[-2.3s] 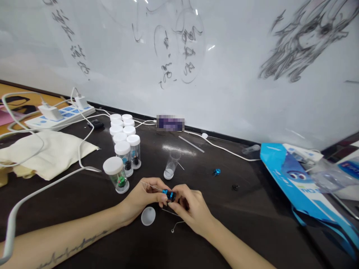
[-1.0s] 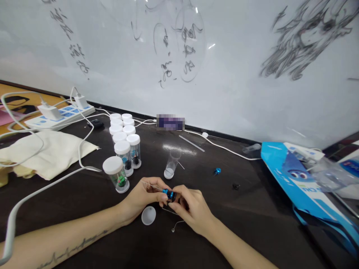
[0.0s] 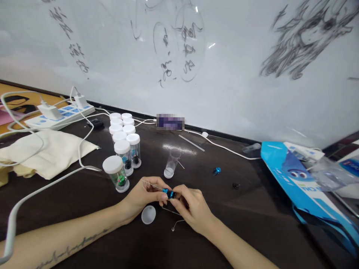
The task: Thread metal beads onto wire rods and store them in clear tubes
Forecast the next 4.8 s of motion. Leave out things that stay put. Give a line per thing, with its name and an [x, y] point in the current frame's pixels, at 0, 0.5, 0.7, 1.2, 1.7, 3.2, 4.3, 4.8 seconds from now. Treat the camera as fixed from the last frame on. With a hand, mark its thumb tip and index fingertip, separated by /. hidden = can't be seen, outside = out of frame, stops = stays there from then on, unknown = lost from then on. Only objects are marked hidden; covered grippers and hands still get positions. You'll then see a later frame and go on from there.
right hand: [171, 199]/[172, 199] [171, 201]/[172, 198] [171, 200]/[172, 199] [171, 200]/[173, 201] [172, 200]/[174, 202] [171, 200]/[174, 203] stops

